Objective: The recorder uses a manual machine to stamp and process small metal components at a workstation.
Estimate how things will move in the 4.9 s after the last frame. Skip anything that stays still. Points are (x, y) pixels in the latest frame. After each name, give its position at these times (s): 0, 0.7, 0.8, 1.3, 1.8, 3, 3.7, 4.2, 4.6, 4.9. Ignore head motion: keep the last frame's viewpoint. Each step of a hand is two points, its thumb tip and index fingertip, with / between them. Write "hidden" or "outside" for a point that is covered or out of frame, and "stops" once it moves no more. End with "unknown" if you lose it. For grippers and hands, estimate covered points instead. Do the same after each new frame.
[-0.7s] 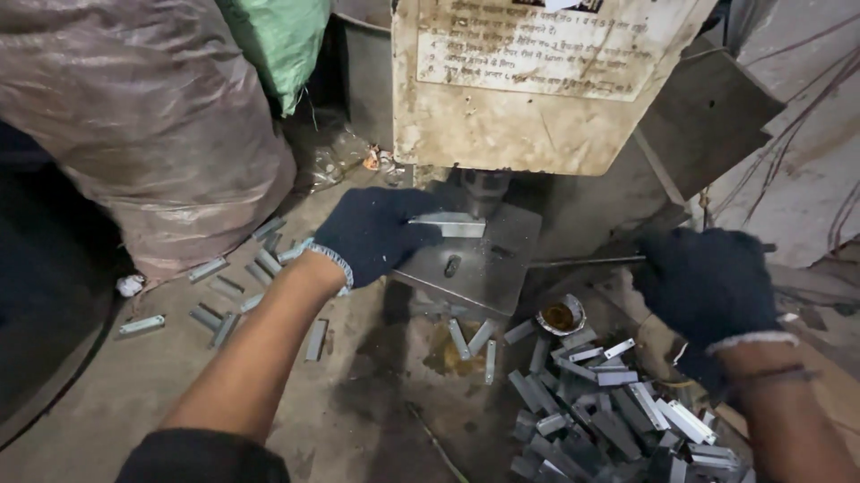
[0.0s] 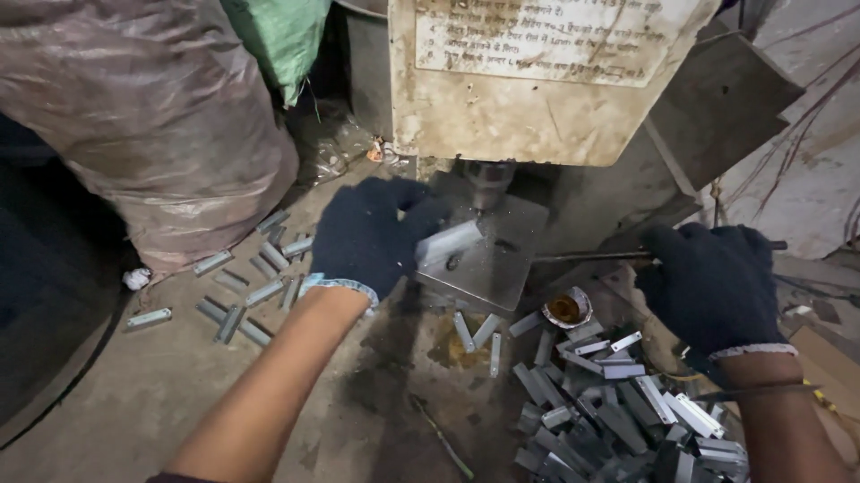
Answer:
small silver metal channel bracket: (449, 241) (466, 230) (468, 229) (461, 230) (456, 212) (474, 237) (450, 213) (450, 215) (446, 220) (352, 196)
dark metal machine lever rod: (637, 255) (616, 273) (617, 271) (609, 280) (589, 288) (635, 254) stops
left hand: (447, 224)/(432, 213) (459, 254)/(446, 237) (458, 249)/(448, 237) (443, 231)/(439, 221) (437, 209)/(437, 186) (466, 248)/(458, 248) (435, 219)/(429, 194) (438, 215)/(421, 205) (441, 228)/(430, 205) (338, 190)/(348, 174)
right hand: (646, 275)/(650, 255) (625, 291)/(632, 272) (627, 288)/(636, 272) (610, 298)/(622, 280) (586, 314)/(601, 287) (647, 270)/(653, 256) (642, 269)/(651, 253) stops

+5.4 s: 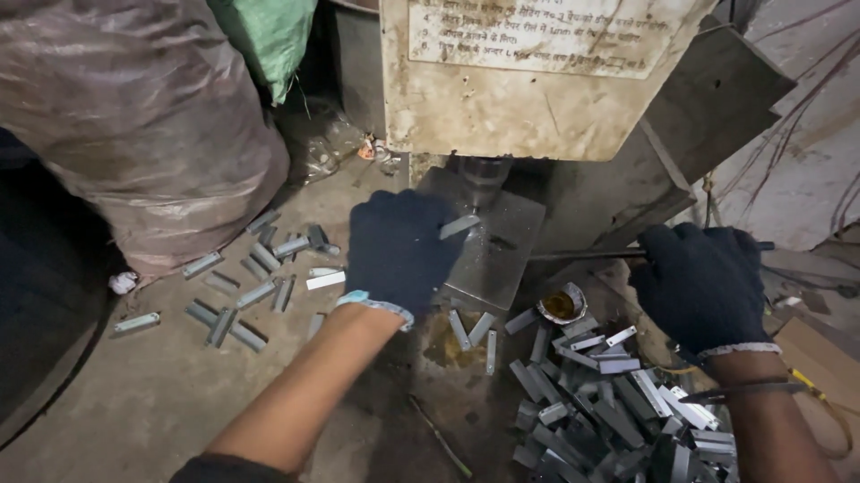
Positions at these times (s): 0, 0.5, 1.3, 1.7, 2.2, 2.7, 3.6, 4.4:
small silver metal channel bracket: (458, 227) (465, 217) (456, 207) (456, 204) (460, 228) (460, 225) (465, 218) (447, 213)
dark metal machine lever rod: (632, 252) (610, 272) (578, 288) (640, 241) (637, 252) (638, 251) (589, 284) (636, 250)
left hand: (462, 235)/(446, 223) (466, 227)/(452, 199) (447, 206)/(469, 188) (432, 201)/(449, 181) (444, 243)/(451, 218) (451, 239)/(456, 214) (454, 232)/(449, 213) (440, 220)/(444, 177)
right hand: (637, 271)/(649, 256) (611, 292)/(624, 279) (578, 313)/(591, 287) (645, 262)/(656, 250) (643, 268)/(654, 250) (645, 269)/(657, 255) (586, 300)/(602, 285) (633, 278)/(638, 253)

